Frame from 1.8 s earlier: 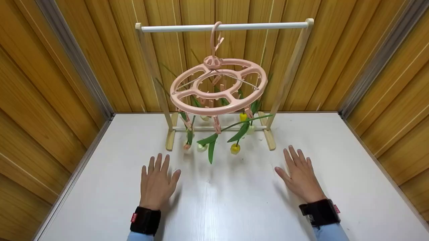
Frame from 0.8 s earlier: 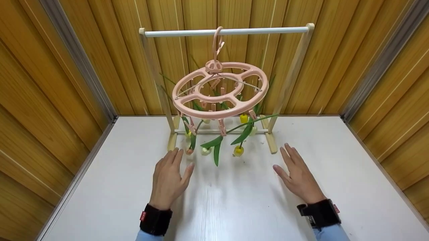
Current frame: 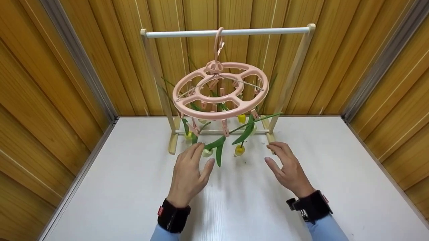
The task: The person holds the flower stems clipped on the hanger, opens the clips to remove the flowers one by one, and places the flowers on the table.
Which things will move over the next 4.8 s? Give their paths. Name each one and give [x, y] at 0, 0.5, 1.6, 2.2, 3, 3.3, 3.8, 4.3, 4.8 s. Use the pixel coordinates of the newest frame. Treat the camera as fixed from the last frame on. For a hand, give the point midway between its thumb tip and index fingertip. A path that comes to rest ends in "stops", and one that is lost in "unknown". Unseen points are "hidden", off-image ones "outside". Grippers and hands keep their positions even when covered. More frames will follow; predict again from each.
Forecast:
white tulip with green stem: [227, 135] [227, 135] [227, 135] [225, 135] [215, 139] stops
left hand: [212, 153] [221, 150] [227, 149] [227, 148] [226, 147] [223, 147] [223, 148] [221, 148] [220, 147]
right hand: [270, 155] [261, 144] [243, 137] [237, 142] [228, 150] [229, 149] [233, 143] [228, 128] [224, 126]

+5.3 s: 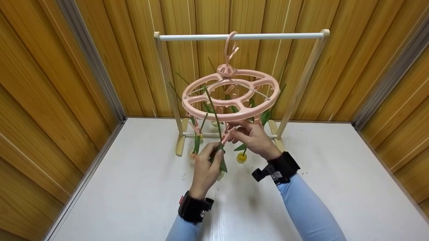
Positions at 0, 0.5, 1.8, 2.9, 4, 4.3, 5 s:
white tulip with green stem: [221, 144] [218, 143] [215, 143] stops
left hand: [227, 150] [224, 149] [220, 149] [220, 150] [219, 149] stops

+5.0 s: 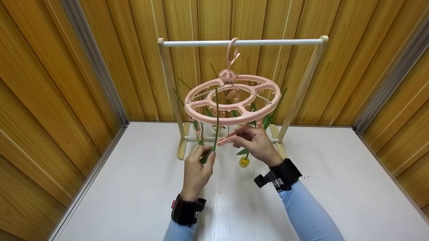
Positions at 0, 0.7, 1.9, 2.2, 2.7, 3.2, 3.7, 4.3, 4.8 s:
white tulip with green stem: [214, 145] [214, 146] [211, 150] [209, 150] [203, 150] [196, 149] [188, 151] [182, 156] [184, 163]
left hand: [218, 153] [217, 154] [213, 158] [212, 158] [208, 157] [201, 155] [192, 158] [187, 163] [188, 170]
right hand: [235, 139] [234, 137] [243, 148] [243, 155] [241, 161] [240, 161] [240, 161] [238, 162] [234, 165]

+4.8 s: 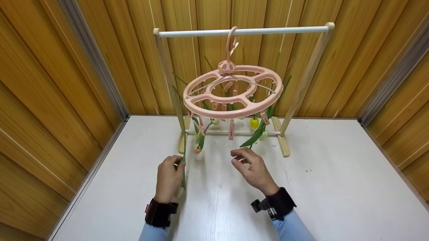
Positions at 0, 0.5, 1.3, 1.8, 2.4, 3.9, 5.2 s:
white tulip with green stem: [184, 157] [184, 163] [184, 168] [185, 171] [184, 174] [178, 178] [178, 178]
left hand: [188, 164] [189, 168] [187, 175] [187, 178] [185, 180] [189, 168] [210, 140]
right hand: [235, 159] [231, 162] [225, 166] [221, 169] [220, 170] [228, 163] [223, 145]

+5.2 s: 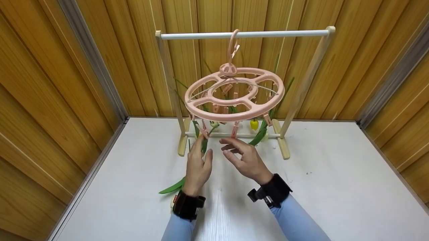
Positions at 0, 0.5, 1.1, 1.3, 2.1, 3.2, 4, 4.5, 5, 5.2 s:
peach tulip with green stem: [205, 142] [209, 145] [215, 149] stops
left hand: [212, 142] [216, 144] [221, 152] [221, 152] [221, 152] [221, 155] stops
right hand: [225, 148] [223, 144] [224, 146] [225, 145] [223, 133] [227, 138] [224, 135] [226, 137] stops

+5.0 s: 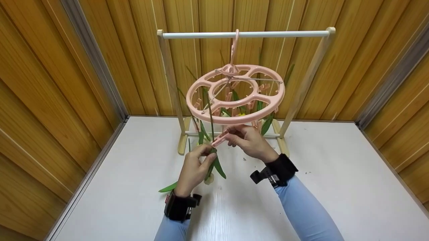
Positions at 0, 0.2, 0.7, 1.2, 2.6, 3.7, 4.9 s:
peach tulip with green stem: [213, 149] [213, 149] [213, 149] [212, 149] [212, 150] [206, 148] [188, 148]
left hand: [220, 154] [220, 155] [220, 155] [220, 155] [219, 157] [213, 155] [195, 153]
right hand: [227, 137] [227, 137] [228, 139] [229, 138] [230, 138] [239, 139] [254, 153]

